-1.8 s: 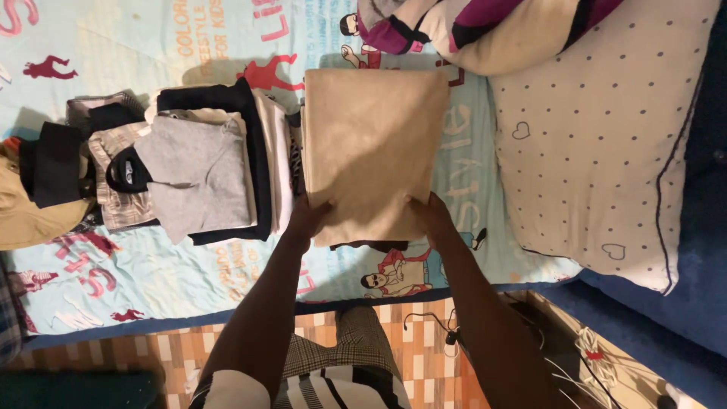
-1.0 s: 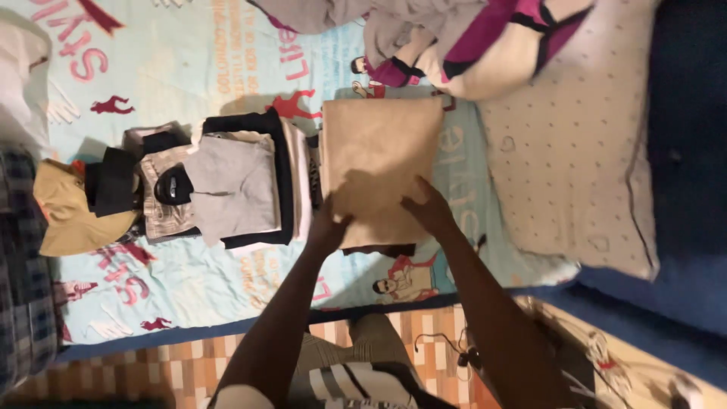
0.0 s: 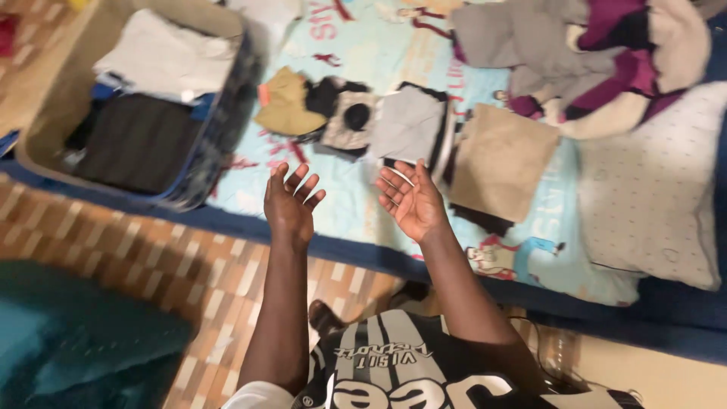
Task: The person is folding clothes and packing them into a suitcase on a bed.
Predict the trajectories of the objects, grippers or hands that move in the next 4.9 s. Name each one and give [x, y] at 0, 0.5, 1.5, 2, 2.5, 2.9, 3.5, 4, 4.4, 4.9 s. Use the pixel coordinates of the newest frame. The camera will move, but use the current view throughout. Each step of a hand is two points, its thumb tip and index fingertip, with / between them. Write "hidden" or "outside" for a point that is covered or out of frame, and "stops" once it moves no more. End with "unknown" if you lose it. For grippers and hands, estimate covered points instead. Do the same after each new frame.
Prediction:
light grey folded garment: [165, 57] [165, 57] [165, 57] [165, 57] [165, 57] [165, 57] [164, 41] outside outside outside
left hand: [274, 170]/[287, 164] [115, 257]/[128, 248] outside [16, 63]/[39, 67] [74, 59]/[91, 63] [76, 48]/[94, 57] [82, 34]/[98, 43] outside outside outside
right hand: [424, 162]/[400, 166] [244, 188]/[238, 193] [78, 84]/[82, 92] [91, 64]/[87, 69] [152, 74]/[149, 75] [199, 81]/[200, 93] [173, 40]/[176, 45] [127, 9]/[135, 7] outside outside

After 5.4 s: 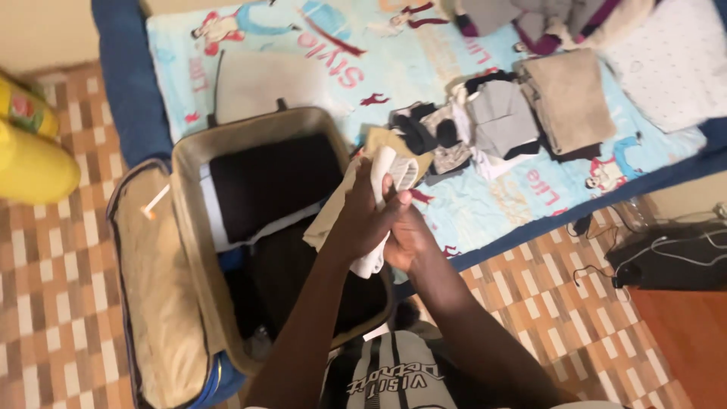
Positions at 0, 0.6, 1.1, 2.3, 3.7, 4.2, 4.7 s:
light grey folded garment: [369, 204] [501, 232] [610, 211] outside outside [654, 141] [654, 151]
left hand: [401, 190]/[369, 153] [478, 190]/[497, 193] [658, 149]/[667, 153] outside outside [669, 109]/[655, 106] [609, 124]/[605, 117]
right hand: [391, 179]/[360, 178] [586, 249]/[544, 231] [673, 241]/[682, 220] [718, 104]/[702, 102] outside/[718, 91] outside/[679, 102] [699, 134]/[669, 132]

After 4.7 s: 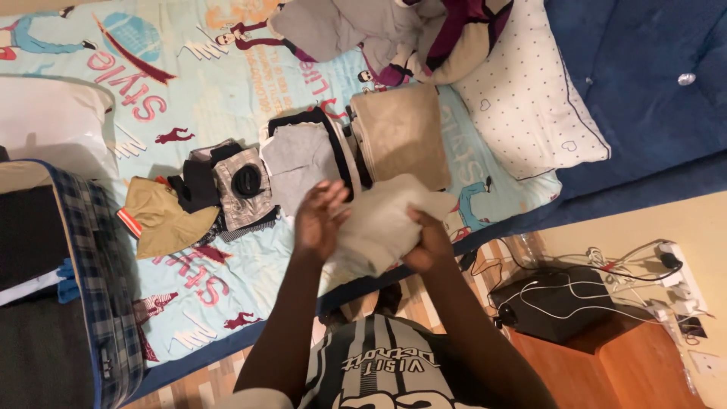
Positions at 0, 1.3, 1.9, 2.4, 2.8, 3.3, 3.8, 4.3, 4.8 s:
light grey folded garment: [384, 222] [440, 138] [413, 125] [413, 130] [397, 136] stops
left hand: [322, 196]/[326, 184] [412, 134]/[412, 137] [398, 147]/[390, 150] [402, 139]/[394, 144] [369, 162]/[365, 161] [307, 214]/[303, 206] [141, 387]/[144, 369] outside outside
right hand: [408, 211]/[393, 201] [467, 127]/[464, 122] [431, 147]/[441, 145] [431, 159]/[456, 144] [420, 154]/[442, 142] [344, 159]/[343, 151] [200, 316]/[201, 298] [102, 403]/[105, 388] outside/[9, 368]

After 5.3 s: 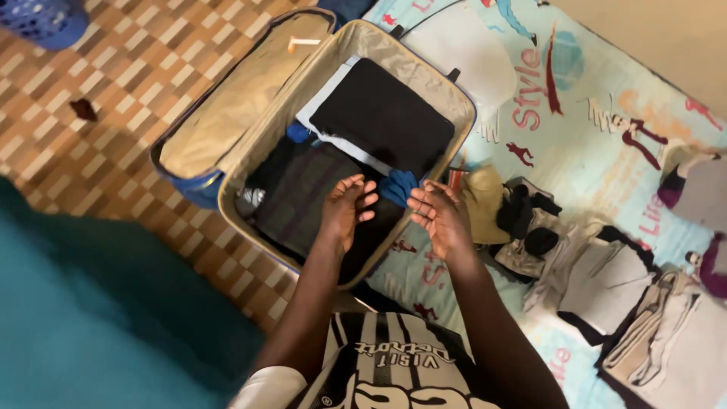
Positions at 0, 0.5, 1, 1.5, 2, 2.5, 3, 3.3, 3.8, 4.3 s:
light grey folded garment: [693, 354] [693, 354] [693, 354] [693, 354] [693, 354] [693, 354] [693, 354] [672, 399] [693, 394] [666, 368]
left hand: [357, 184]/[361, 178] [356, 146]/[358, 149] [448, 196]/[450, 196] [515, 266]/[513, 263] [538, 312]/[533, 305] [576, 347]/[570, 339] [646, 408]/[634, 400] outside/[643, 398] [654, 404]/[642, 385] [640, 397]/[643, 385]
right hand: [432, 187]/[426, 182] [420, 196]/[418, 194] [470, 236]/[468, 229] [542, 309]/[535, 299] [551, 373]/[542, 356] [541, 405]/[534, 394] outside outside [659, 408]/[653, 398] [684, 382]/[673, 366]

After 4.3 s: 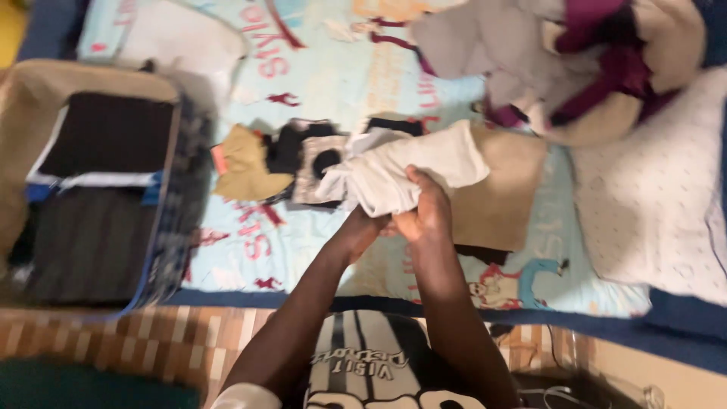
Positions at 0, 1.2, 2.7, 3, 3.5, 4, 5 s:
light grey folded garment: [403, 168] [145, 268] [116, 118] [116, 113] [127, 116] [126, 122] [144, 116]
left hand: [397, 209]/[406, 197] [62, 302]/[80, 285] [36, 120]/[42, 106] [94, 138]/[74, 105] [104, 151]/[73, 119] [102, 153]/[82, 128] [233, 216]/[240, 198]
right hand: [413, 169]/[403, 163] [187, 245]/[196, 227] [141, 134]/[172, 125] [107, 134]/[125, 97] [111, 154]/[130, 120] [109, 146]/[139, 119] [307, 264]/[318, 253]

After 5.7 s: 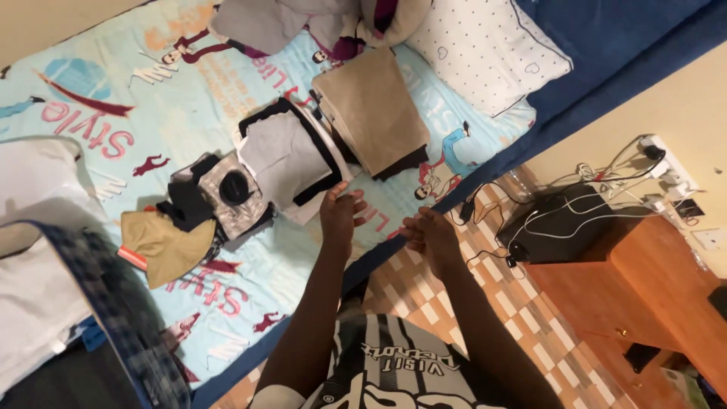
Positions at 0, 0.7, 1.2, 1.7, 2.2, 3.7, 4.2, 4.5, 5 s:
folded beige cloth: [371, 110] [371, 110] [371, 110] [376, 96] [373, 88] [236, 294] [220, 384] outside outside
left hand: [352, 194]/[347, 183] [373, 131]/[368, 126] [362, 112]/[358, 114] [355, 112]/[348, 119] [355, 116]/[347, 120] outside/[188, 347] outside outside outside
right hand: [421, 220]/[420, 211] [431, 158]/[427, 160] [410, 137]/[407, 144] [402, 121]/[397, 126] [394, 114]/[392, 113] [320, 205]/[294, 214] [241, 311]/[215, 307] [198, 320]/[188, 319] [139, 331]/[135, 337]

